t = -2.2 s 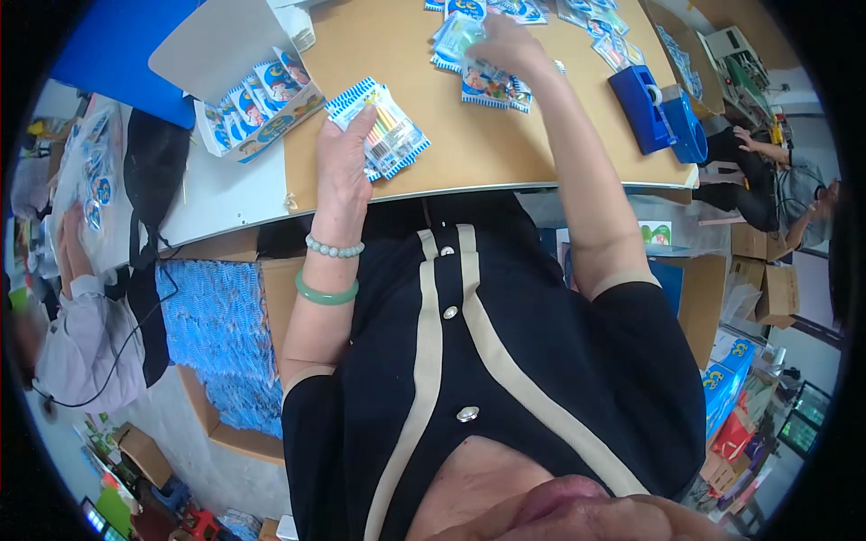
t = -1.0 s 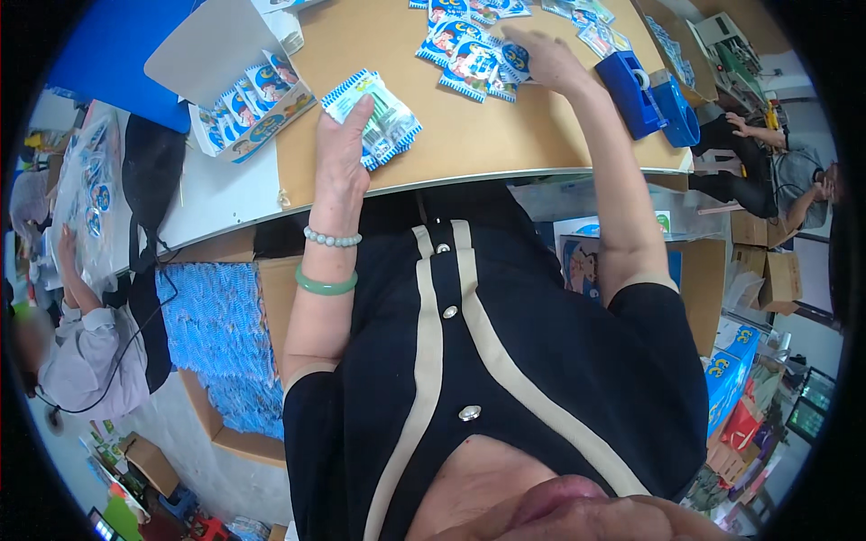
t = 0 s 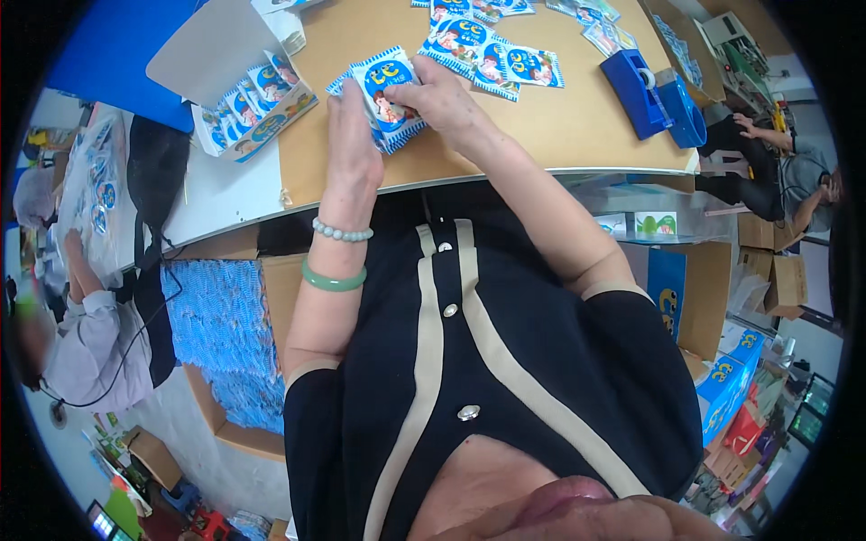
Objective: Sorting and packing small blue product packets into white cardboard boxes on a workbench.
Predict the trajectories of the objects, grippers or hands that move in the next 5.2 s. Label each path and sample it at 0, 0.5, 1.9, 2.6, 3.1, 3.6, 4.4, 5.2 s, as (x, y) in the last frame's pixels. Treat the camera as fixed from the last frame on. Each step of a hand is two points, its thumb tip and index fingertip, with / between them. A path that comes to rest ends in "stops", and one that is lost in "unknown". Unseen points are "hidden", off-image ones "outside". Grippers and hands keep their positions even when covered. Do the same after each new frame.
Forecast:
stack of blue packets: (380, 108) (381, 110) (378, 110) (377, 113) (377, 111) (377, 109) (368, 94) (255, 83)
small blue packet: (388, 89) (375, 103) hidden hidden hidden hidden hidden hidden
small blue packet: (532, 65) (525, 64) (376, 106) (371, 104) (370, 103) (373, 103) (347, 99) hidden
small bunch of blue packets: (492, 70) (492, 70) (496, 73) (471, 58) (466, 10) (436, 15) (456, 23) hidden
left hand: (371, 78)/(365, 71) (378, 86)/(374, 80) (385, 91)/(374, 79) (383, 93)/(370, 82) (386, 96)/(371, 83) (386, 95)/(370, 81) (371, 73)/(355, 59) (237, 62)/(216, 65)
right hand: (383, 90)/(384, 83) (541, 73)/(538, 67) (505, 68)/(491, 57) (489, 44)/(463, 32) (459, 11)/outside (433, 11)/outside (457, 14)/(453, 3) (262, 63)/(262, 43)

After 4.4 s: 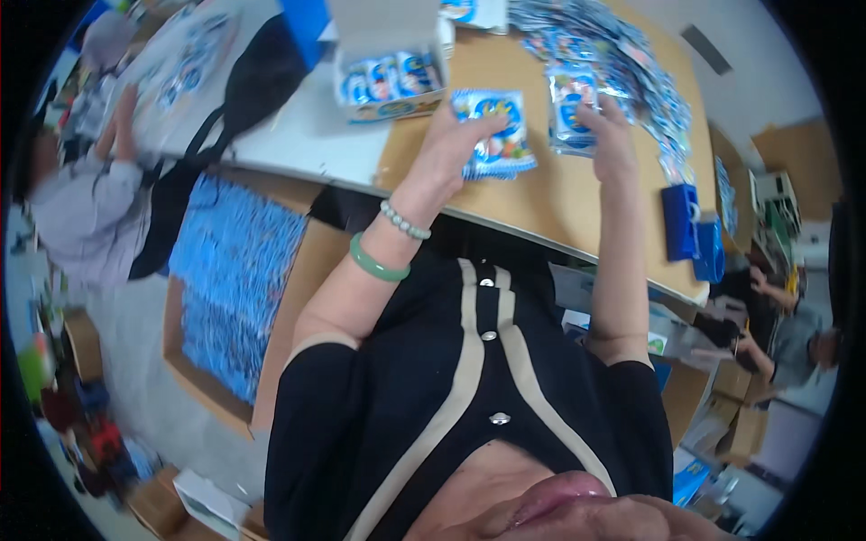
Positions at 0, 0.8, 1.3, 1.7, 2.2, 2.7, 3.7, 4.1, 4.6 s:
white printed cardboard box: (390, 74) (390, 74) (390, 74) (390, 74) (390, 74) (451, 100) (528, 165) stops
stack of blue packets: (491, 134) (394, 69) (402, 70) (396, 68) (382, 75) (450, 93) hidden hidden hidden
left hand: (505, 120)/(493, 100) (390, 41)/(365, 31) (386, 66)/(363, 45) (373, 75)/(368, 73) (343, 77)/(330, 62) (438, 108)/(420, 82) (490, 140)/(507, 107) (491, 183)/(525, 156) (494, 183)/(534, 172)
right hand: (578, 105)/(577, 93) (413, 56)/(423, 40) (406, 81)/(419, 72) (406, 98)/(414, 86) (384, 98)/(382, 81) (498, 72)/(485, 70) (557, 160)/(548, 136) (569, 194)/(557, 163) (557, 204)/(550, 180)

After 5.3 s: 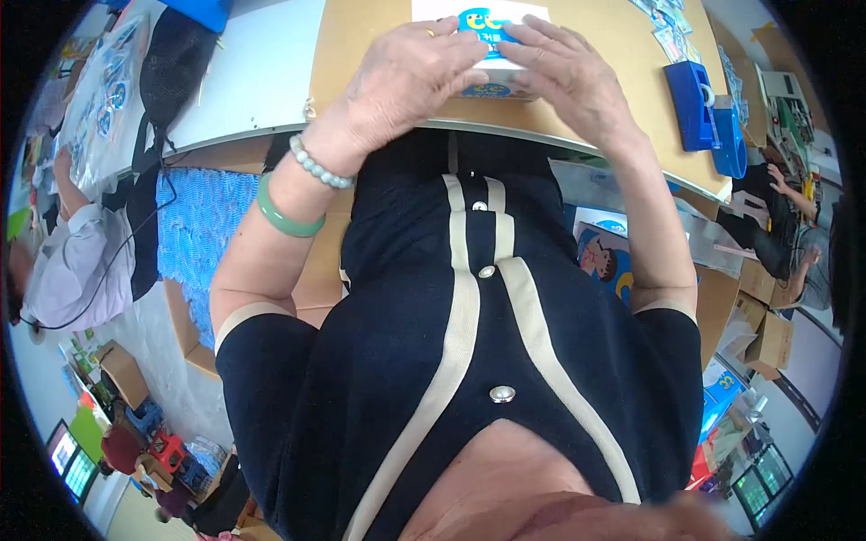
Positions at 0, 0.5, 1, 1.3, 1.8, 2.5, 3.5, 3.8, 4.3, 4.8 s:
white printed cardboard box: (483, 49) (485, 46) (483, 42) (487, 40) (485, 42) (485, 45) (495, 26) (498, 27) (478, 16) (459, 33)
left hand: (473, 76)/(473, 43) (466, 86)/(485, 59) (484, 89)/(487, 35) (491, 85)/(491, 34) (487, 86)/(489, 35) (476, 83)/(481, 35) (509, 68)/(514, 38) (515, 69)/(517, 43) (513, 57)/(511, 48) (434, 58)/(412, 21)
right hand: (523, 81)/(506, 40) (522, 99)/(517, 59) (552, 89)/(546, 68) (708, 131)/(712, 134) (710, 132)/(708, 129) (703, 153)/(700, 154) (529, 54)/(534, 42) (535, 64)/(558, 41) (495, 21)/outside (457, 66)/(445, 9)

